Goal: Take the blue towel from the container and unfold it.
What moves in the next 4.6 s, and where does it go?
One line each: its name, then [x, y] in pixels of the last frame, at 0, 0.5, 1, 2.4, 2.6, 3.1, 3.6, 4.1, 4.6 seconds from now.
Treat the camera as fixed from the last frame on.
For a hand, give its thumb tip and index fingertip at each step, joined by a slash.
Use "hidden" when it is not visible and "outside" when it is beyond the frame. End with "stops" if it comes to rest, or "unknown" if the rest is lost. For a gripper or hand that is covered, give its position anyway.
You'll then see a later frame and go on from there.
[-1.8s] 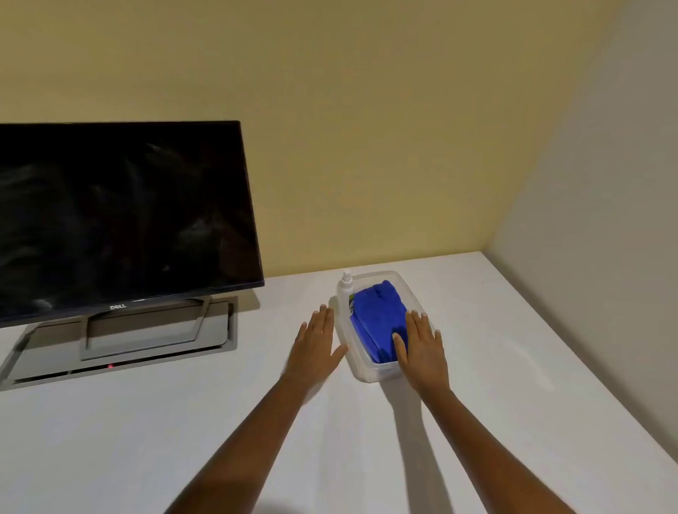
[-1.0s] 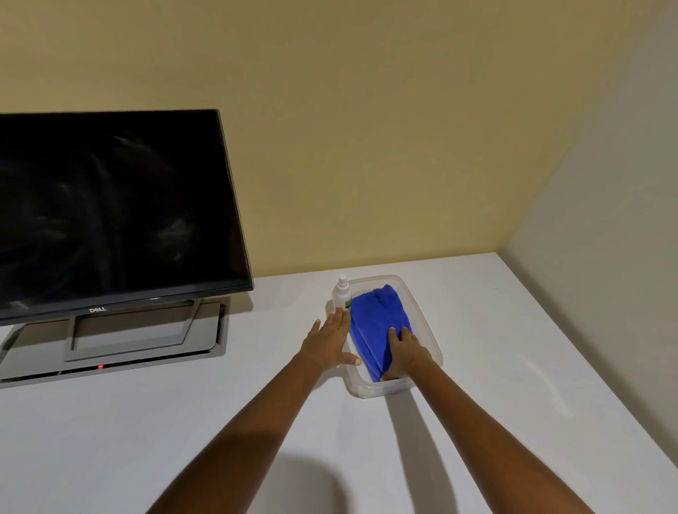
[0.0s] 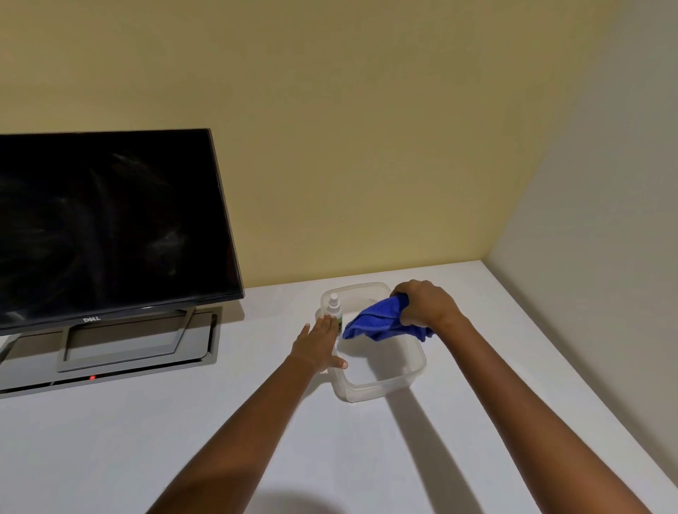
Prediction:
blue towel: [385, 320] [355, 317] [230, 361] [183, 443] [175, 451] [188, 426] [196, 410] [230, 396] [240, 402]
left hand: [347, 361]/[335, 313] [292, 302]/[298, 297] [227, 300]/[228, 305] [123, 372]/[137, 375] [134, 377]/[153, 378] [134, 364]/[132, 382] [138, 366]/[156, 363] [172, 366]/[171, 364] [183, 427]/[192, 415]
right hand: [407, 313]/[392, 299] [384, 326]/[369, 301] [235, 355]/[246, 313] [194, 365]/[169, 364] [182, 383]/[157, 387] [250, 372]/[225, 369] [235, 384]/[242, 371] [280, 363]/[272, 352] [290, 459]/[276, 437]

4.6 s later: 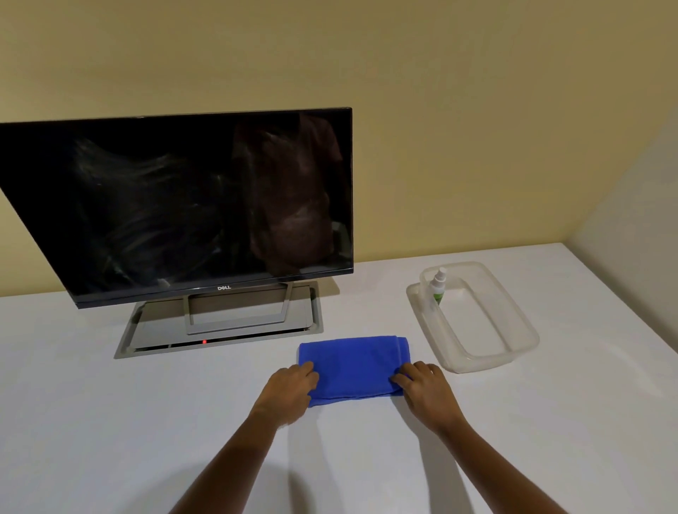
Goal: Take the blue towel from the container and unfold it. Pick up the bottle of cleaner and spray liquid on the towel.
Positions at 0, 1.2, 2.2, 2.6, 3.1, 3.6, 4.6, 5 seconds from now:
small white spray bottle: [438, 286] [446, 285] [389, 307] [359, 350] [356, 366] [404, 359] [417, 377] [459, 377]
left hand: [313, 387]/[314, 377] [386, 310]/[378, 287] [394, 340]/[388, 339] [350, 395]/[357, 403] [283, 362]/[297, 367] [279, 362]/[289, 367] [287, 363]/[298, 368] [297, 367]/[306, 374]
right hand: [410, 420]/[397, 400] [458, 270]/[455, 270] [373, 299]/[399, 258] [353, 362]/[356, 314] [356, 378]/[353, 336] [404, 371]/[404, 326] [415, 389]/[412, 343] [438, 376]/[452, 372]

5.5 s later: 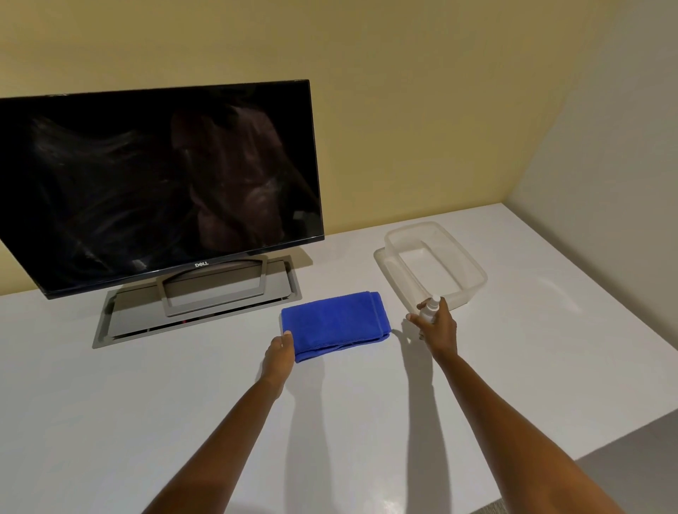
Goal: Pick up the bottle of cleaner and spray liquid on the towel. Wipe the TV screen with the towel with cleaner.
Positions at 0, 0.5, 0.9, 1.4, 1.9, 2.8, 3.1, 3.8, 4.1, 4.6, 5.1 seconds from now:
blue towel: [336, 324] [336, 324] [336, 324] [332, 321] [319, 303] [227, 320] [223, 324] [160, 262] [82, 217] outside outside
left hand: [285, 330]/[288, 342] [286, 334]/[288, 345] [294, 335]/[282, 326] [305, 348]/[295, 330] [322, 313]/[310, 285] [198, 279]/[212, 268] [220, 268]/[219, 266] [171, 222]/[173, 215] [83, 187]/[104, 184] outside outside
right hand: [408, 316]/[422, 310] [416, 341]/[432, 326] [389, 344]/[402, 332] [372, 325]/[383, 331] [333, 294]/[344, 304] [282, 284]/[293, 293] [248, 270]/[255, 282] [175, 274]/[177, 220] [133, 222]/[117, 172] [21, 121]/outside [16, 219]/outside

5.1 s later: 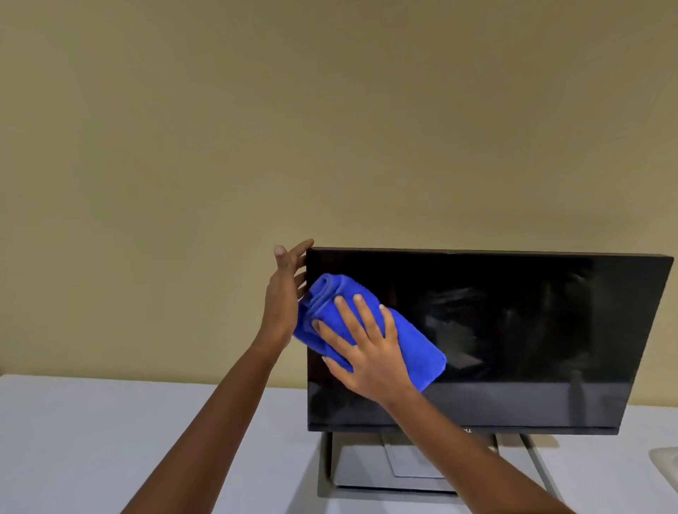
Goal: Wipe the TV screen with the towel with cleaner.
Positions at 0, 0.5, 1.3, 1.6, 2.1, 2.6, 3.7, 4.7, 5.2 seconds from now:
blue towel: [366, 329] [371, 356] [358, 396] [358, 316] [357, 402] [370, 303] [395, 289] [429, 291] [403, 427]
left hand: [274, 246]/[313, 237] [256, 245]/[313, 240] [252, 242]/[314, 244] [254, 235]/[316, 244] [251, 240]/[314, 243] [259, 282]/[314, 285] [263, 326]/[307, 318] [356, 249]/[351, 224] [344, 240]/[359, 243]
right hand: [326, 349]/[319, 313] [348, 373]/[326, 339] [341, 428]/[316, 394] [334, 328]/[314, 293] [343, 450]/[315, 406] [363, 307]/[348, 266] [383, 286]/[386, 240] [414, 289]/[420, 241] [402, 470]/[367, 429]

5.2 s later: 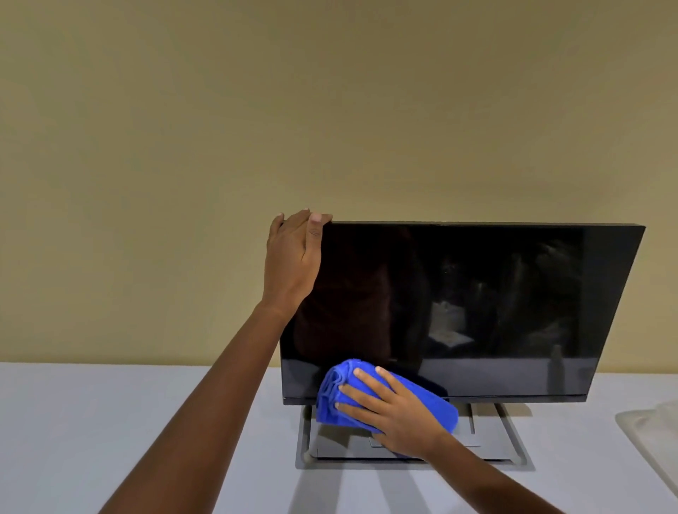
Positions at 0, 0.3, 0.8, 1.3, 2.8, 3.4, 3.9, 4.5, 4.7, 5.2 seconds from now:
blue towel: [379, 401] [399, 327] [404, 334] [397, 355] [461, 291] [550, 290] [492, 296] [498, 274] [542, 283] [507, 379]
left hand: [309, 212]/[328, 217] [309, 212]/[330, 220] [307, 217]/[328, 221] [307, 220]/[327, 221] [434, 221]/[426, 222] [471, 204]/[462, 218] [461, 205]/[460, 219] [458, 206]/[457, 220] [455, 210]/[456, 221] [453, 211]/[457, 221]
right hand: [378, 441]/[344, 404] [399, 339]/[375, 300] [384, 343]/[378, 300] [400, 366]/[374, 334] [450, 293]/[453, 250] [540, 271]/[569, 242] [479, 295]/[487, 253] [480, 253]/[513, 218] [543, 251]/[596, 233] [548, 361]/[577, 380]

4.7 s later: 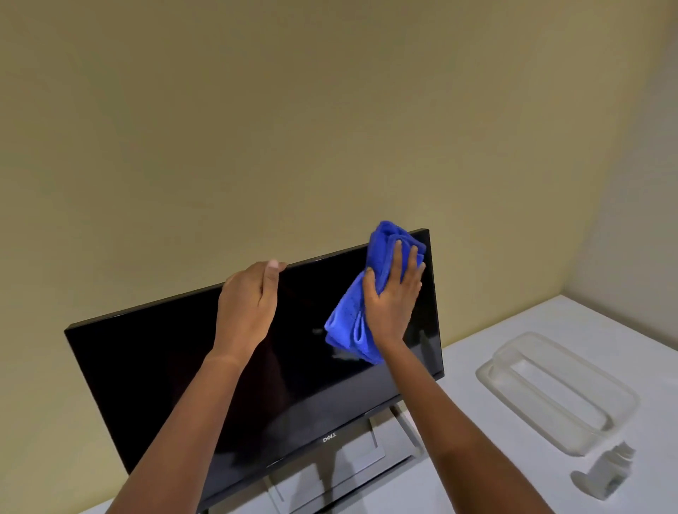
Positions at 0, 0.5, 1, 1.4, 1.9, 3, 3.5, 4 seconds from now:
blue towel: [376, 295] [382, 385] [311, 326] [391, 346] [390, 331] [400, 386] [386, 350] [313, 356]
right hand: [368, 268]/[399, 243] [406, 357]/[431, 363] [294, 310]/[319, 274] [400, 318]/[432, 311] [419, 293]/[443, 301] [425, 357]/[447, 357] [389, 323]/[413, 304] [280, 351]/[283, 309]

